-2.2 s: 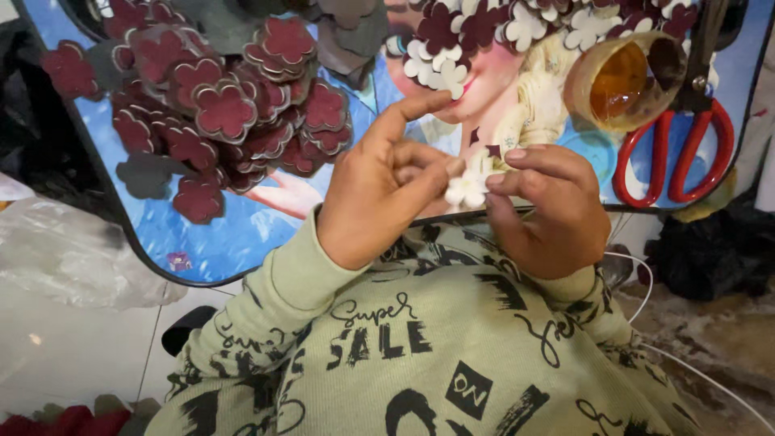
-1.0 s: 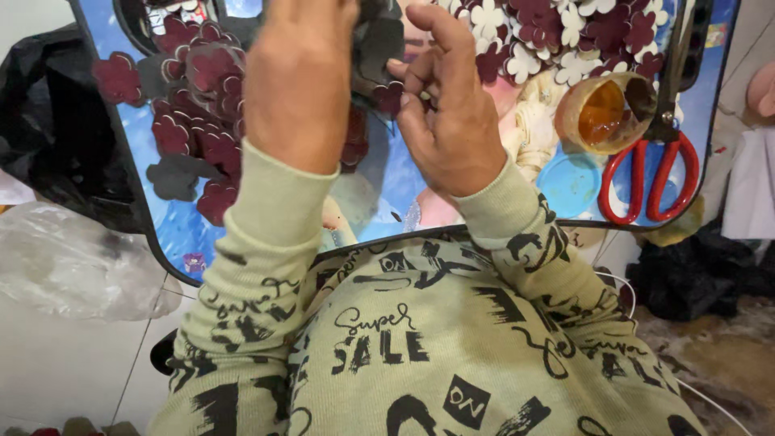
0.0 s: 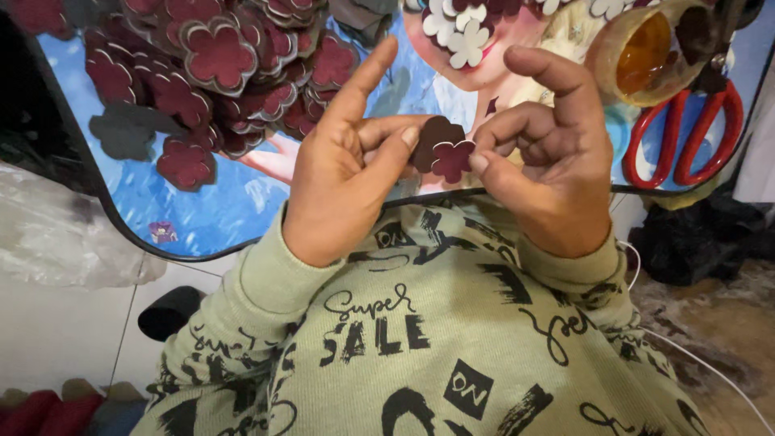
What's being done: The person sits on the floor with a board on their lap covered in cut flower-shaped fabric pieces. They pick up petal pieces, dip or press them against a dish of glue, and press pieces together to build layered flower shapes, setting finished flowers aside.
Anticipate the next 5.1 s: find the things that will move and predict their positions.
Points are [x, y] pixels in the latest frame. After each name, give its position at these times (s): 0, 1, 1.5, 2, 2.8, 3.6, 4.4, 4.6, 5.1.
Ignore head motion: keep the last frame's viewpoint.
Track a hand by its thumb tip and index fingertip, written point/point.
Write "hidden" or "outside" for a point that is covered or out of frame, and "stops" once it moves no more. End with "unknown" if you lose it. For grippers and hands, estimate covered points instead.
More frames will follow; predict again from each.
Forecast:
small maroon fabric flower with white back: [453, 160] [446, 173] [447, 163] [461, 158] [466, 146] hidden outside stops
dark brown flower-shaped backing piece: [437, 142] [443, 171] [444, 160] [460, 154] [465, 142] hidden outside stops
left hand: [413, 136]/[385, 44] [439, 161]/[387, 48] [434, 161]/[378, 39] [451, 176]/[397, 55] [446, 153]/[370, 19] [366, 53]/outside outside [483, 15]/outside [446, 23]/outside
right hand: [476, 159]/[521, 62] [466, 169]/[490, 70] [495, 159]/[531, 55] [489, 165]/[535, 67] [483, 142]/[547, 34] [646, 142]/[687, 104] [602, 111]/[664, 59] [603, 109]/[660, 62] [624, 139]/[662, 107]

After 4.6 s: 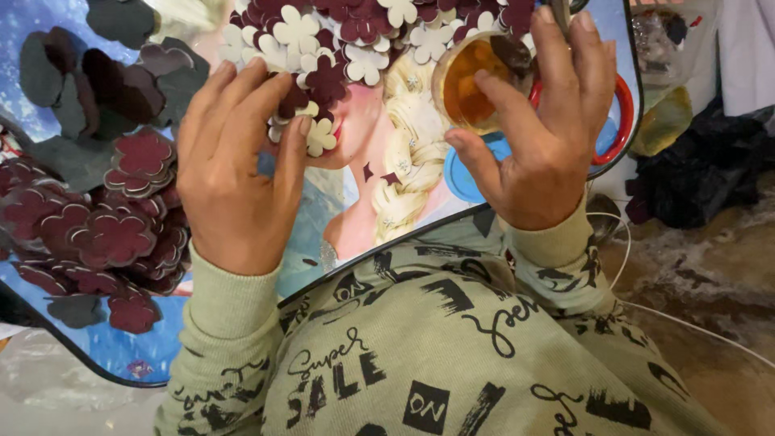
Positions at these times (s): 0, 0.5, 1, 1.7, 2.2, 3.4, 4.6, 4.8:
small maroon fabric flower with white back: [318, 136] [318, 136] [336, 155] [361, 181] [365, 189] [381, 180] [384, 203] [378, 206]
left hand: [296, 119]/[280, 77] [279, 128]/[271, 103] [319, 147]/[304, 134] [346, 191]/[295, 111] [347, 189]/[289, 106] [248, 130]/[221, 115] [332, 195]/[351, 190] [344, 196]/[359, 195]
right hand: [446, 139]/[485, 77] [469, 162]/[504, 115] [435, 209]/[437, 179] [405, 190]/[366, 181] [400, 192]/[369, 186] [404, 181]/[407, 133] [393, 198]/[405, 113] [392, 205]/[407, 110]

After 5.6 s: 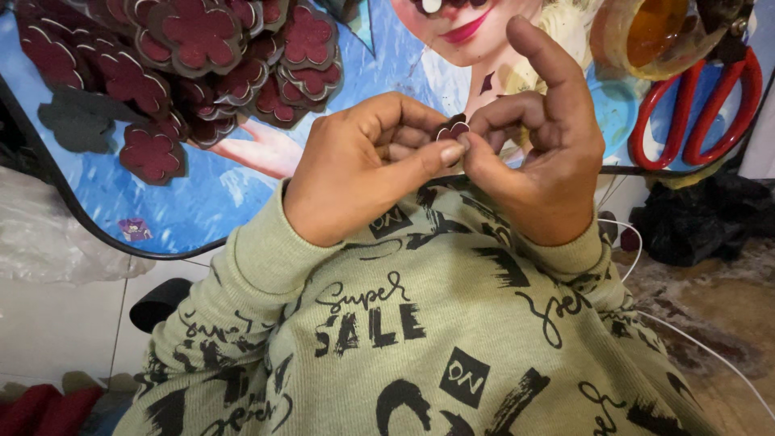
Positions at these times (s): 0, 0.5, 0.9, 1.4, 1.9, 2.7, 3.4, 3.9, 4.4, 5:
small maroon fabric flower with white back: [453, 137] [454, 142] [456, 139] [460, 140] [466, 128] [457, 104] [448, 95] [450, 98] [470, 93] hidden
dark brown flower-shaped backing piece: [453, 130] [452, 137] [454, 136] [457, 137] [463, 123] [457, 99] [448, 91] [450, 96] [470, 89] hidden
left hand: [446, 152]/[441, 138] [439, 142]/[439, 130] [443, 142]/[442, 128] [443, 142]/[442, 128] [443, 140]/[433, 46] [440, 101]/outside [426, 96]/outside [430, 88]/outside [453, 90]/[430, 1] outside
right hand: [464, 134]/[526, 30] [472, 149]/[530, 36] [474, 148]/[526, 41] [502, 136]/[523, 38] [478, 119]/[533, 24] [470, 97]/outside [460, 88]/outside [499, 85]/outside [506, 97]/outside [505, 74]/outside

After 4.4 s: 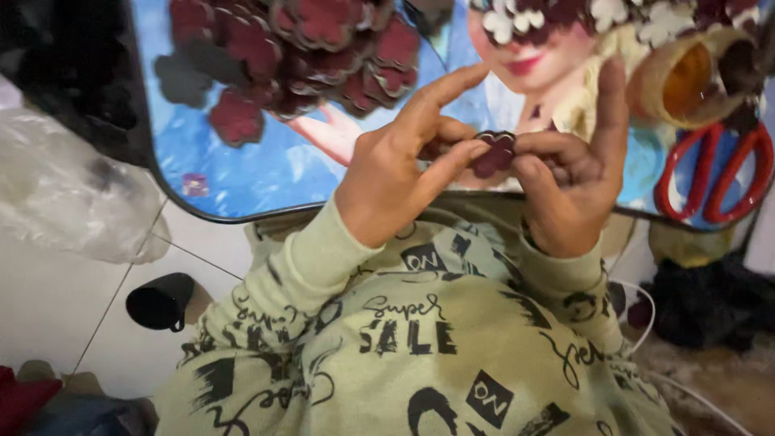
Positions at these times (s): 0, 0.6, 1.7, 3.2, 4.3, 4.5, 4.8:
small maroon fabric flower with white back: hidden hidden hidden [462, 178] [461, 190] [460, 195] [458, 182]
left hand: [480, 147]/[473, 67] [272, 25]/outside [427, 35]/outside [438, 172]/[421, 86] [440, 188]/[399, 81] [440, 192]/[401, 83] [439, 181]/[388, 79]
right hand: [525, 164]/[611, 86] [526, 145]/[600, 84] [533, 150]/[589, 116] [520, 218]/[508, 193] [490, 218]/[471, 190] [489, 210]/[471, 185] [491, 225]/[472, 197]

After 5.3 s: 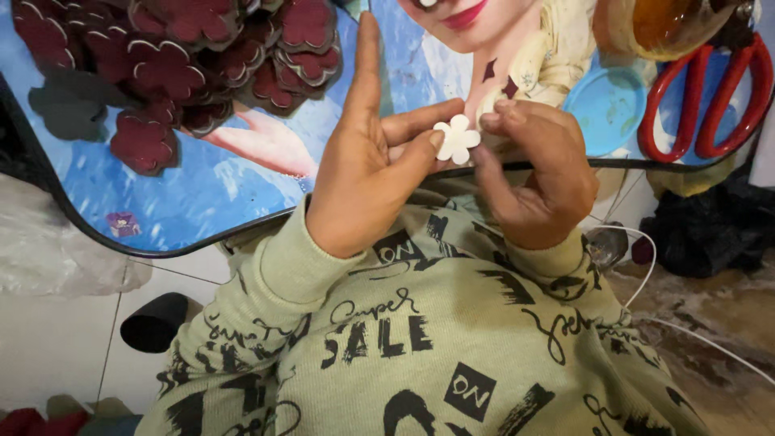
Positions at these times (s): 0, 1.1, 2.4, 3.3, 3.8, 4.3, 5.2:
small maroon fabric flower with white back: [458, 139] [412, 153] [450, 134] [472, 131] [470, 115] [467, 106] [455, 156]
left hand: [435, 136]/[357, 25] [393, 151]/[315, 39] [427, 130]/[342, 27] [450, 128]/[392, 15] [385, 4]/outside outside [419, 144]/[443, 118]
right hand: [485, 144]/[507, 114] [568, 58]/[626, 34] [487, 157]/[465, 128] [493, 125]/[520, 104] [487, 125]/[532, 87] [481, 118]/[525, 80] [486, 155]/[520, 68]

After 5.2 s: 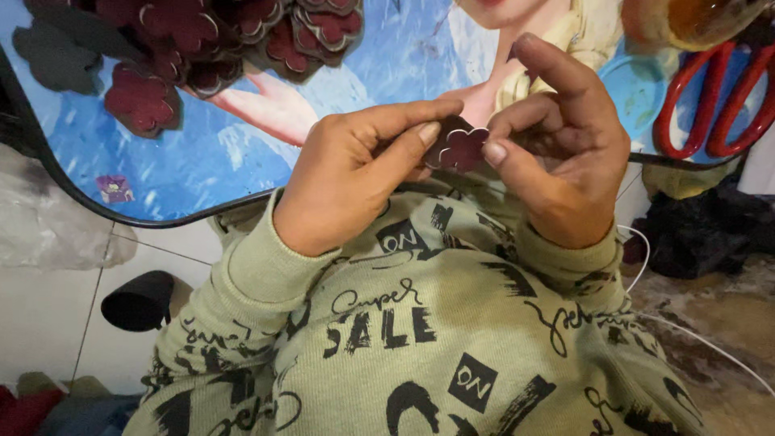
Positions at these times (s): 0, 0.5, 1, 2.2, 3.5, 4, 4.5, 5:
small maroon fabric flower with white back: [464, 149] [457, 157] [451, 158] [447, 159] [327, 61] hidden hidden hidden
dark brown flower-shaped backing piece: [449, 138] [452, 151] [450, 151] [449, 151] [325, 58] hidden hidden hidden
left hand: [429, 133]/[455, 107] [433, 138]/[446, 69] [436, 139]/[413, 46] [439, 154]/[393, 28] [333, 74]/outside outside outside outside
right hand: [497, 150]/[538, 60] [487, 153]/[519, 43] [477, 153]/[512, 38] [468, 160]/[512, 50] [473, 165]/[523, 50] [509, 166]/[555, 71] [586, 71]/[644, 25] [571, 65]/[612, 40]

